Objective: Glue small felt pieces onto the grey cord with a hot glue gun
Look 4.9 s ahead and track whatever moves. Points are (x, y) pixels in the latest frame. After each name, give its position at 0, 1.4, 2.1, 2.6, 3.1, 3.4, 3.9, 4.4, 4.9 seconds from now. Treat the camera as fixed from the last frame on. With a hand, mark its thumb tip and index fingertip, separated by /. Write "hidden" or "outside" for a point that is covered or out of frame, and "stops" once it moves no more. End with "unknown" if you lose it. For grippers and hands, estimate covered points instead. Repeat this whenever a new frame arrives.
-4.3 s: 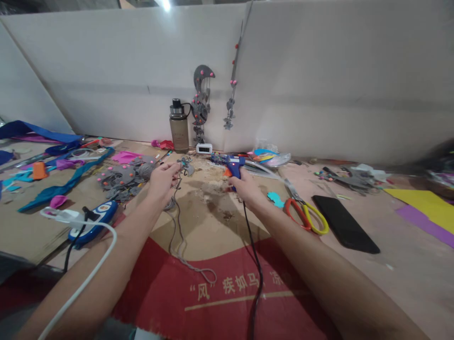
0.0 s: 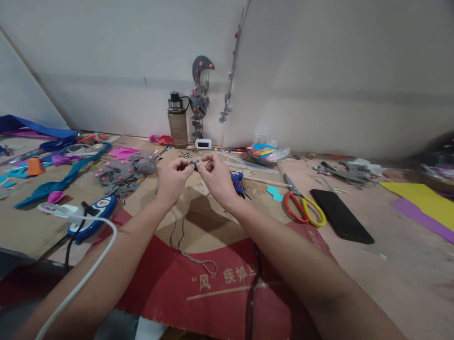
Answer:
blue hot glue gun: (237, 179) (237, 179) (237, 179) (227, 176) (225, 165) (223, 155) (215, 161) (214, 162) (212, 164)
grey cord with small felt pieces: (194, 164) (193, 167) (163, 155) (171, 155) (176, 158) (181, 160) stops
left hand: (193, 165)/(194, 168) (191, 167)/(191, 168) (165, 156)/(163, 158) (173, 156)/(168, 157) (176, 158)/(171, 161) (181, 161)/(176, 163) (185, 163)/(182, 165) stops
right hand: (198, 163)/(201, 163) (200, 171)/(201, 171) (170, 206)/(168, 212) (224, 180)/(234, 176) unknown

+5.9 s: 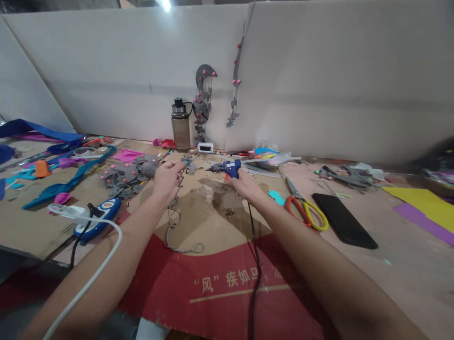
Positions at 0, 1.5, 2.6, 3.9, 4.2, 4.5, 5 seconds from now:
blue hot glue gun: (230, 168) (240, 182) (240, 182) hidden (233, 178) (232, 168) (225, 166)
grey cord with small felt pieces: (187, 163) (198, 167) (200, 175) (171, 158) (180, 158) (182, 159) (186, 162)
left hand: (187, 164)/(182, 167) (196, 168)/(195, 170) (199, 177)/(198, 180) (173, 159)/(168, 161) (181, 160)/(176, 163) (184, 162)/(180, 164) (186, 164)/(183, 166)
right hand: (229, 177)/(230, 176) (202, 166)/(204, 166) (203, 175)/(202, 175) (205, 187)/(215, 198) (234, 187)/(238, 189) (232, 177)/(233, 177) unknown

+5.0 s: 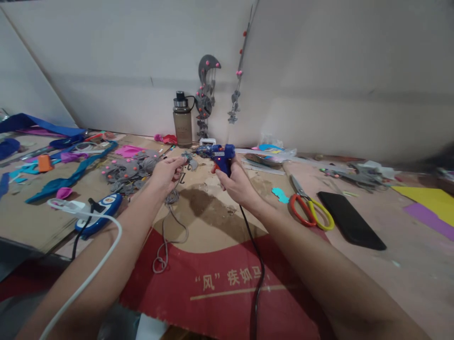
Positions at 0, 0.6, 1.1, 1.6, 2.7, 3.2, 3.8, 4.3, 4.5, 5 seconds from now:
blue hot glue gun: (228, 163) (214, 160) (213, 161) (214, 161) (230, 168) (237, 182) stops
grey cord with small felt pieces: (187, 158) (189, 159) (189, 159) (189, 159) (185, 156) (193, 160) (193, 158) (194, 159) (194, 159) (201, 163)
left hand: (187, 160)/(184, 162) (190, 161)/(187, 164) (190, 162)/(186, 163) (190, 161)/(186, 163) (184, 158)/(181, 160) (190, 162)/(190, 162) (192, 161)/(191, 161) (193, 162)/(192, 163) (193, 162)/(192, 164) (201, 165)/(200, 165)

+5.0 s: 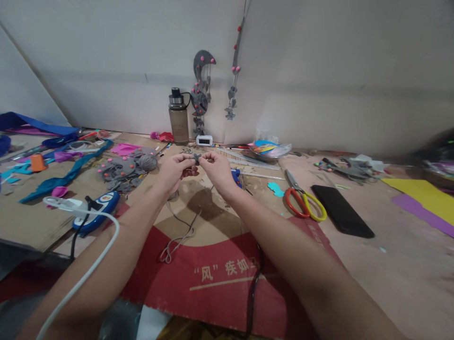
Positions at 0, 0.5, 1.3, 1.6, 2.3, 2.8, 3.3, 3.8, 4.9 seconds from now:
blue hot glue gun: (236, 176) (236, 176) (236, 176) (236, 176) (225, 158) (220, 150) (212, 155) (210, 156) hidden
grey cord with small felt pieces: (197, 159) (195, 165) (163, 151) (165, 150) (170, 149) (179, 150) (184, 151) stops
left hand: (197, 161)/(196, 161) (194, 166)/(195, 167) (165, 149)/(161, 154) unknown
right hand: (199, 158)/(200, 162) (197, 164)/(199, 167) (179, 162)/(173, 177) (143, 259)/(128, 271) unknown

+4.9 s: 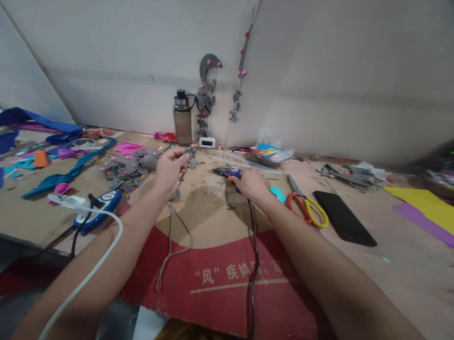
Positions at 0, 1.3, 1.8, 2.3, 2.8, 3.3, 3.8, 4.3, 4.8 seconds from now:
grey cord with small felt pieces: (190, 153) (199, 158) (203, 161) (203, 161) (202, 164) (202, 166) (206, 170) (198, 162) (198, 159)
left hand: (192, 155)/(188, 154) (199, 161)/(196, 159) (205, 164)/(202, 162) (206, 164)/(203, 163) (204, 164)/(202, 166) (203, 165)/(203, 167) (206, 170)/(208, 166) (198, 164)/(198, 164) (200, 160)/(198, 162)

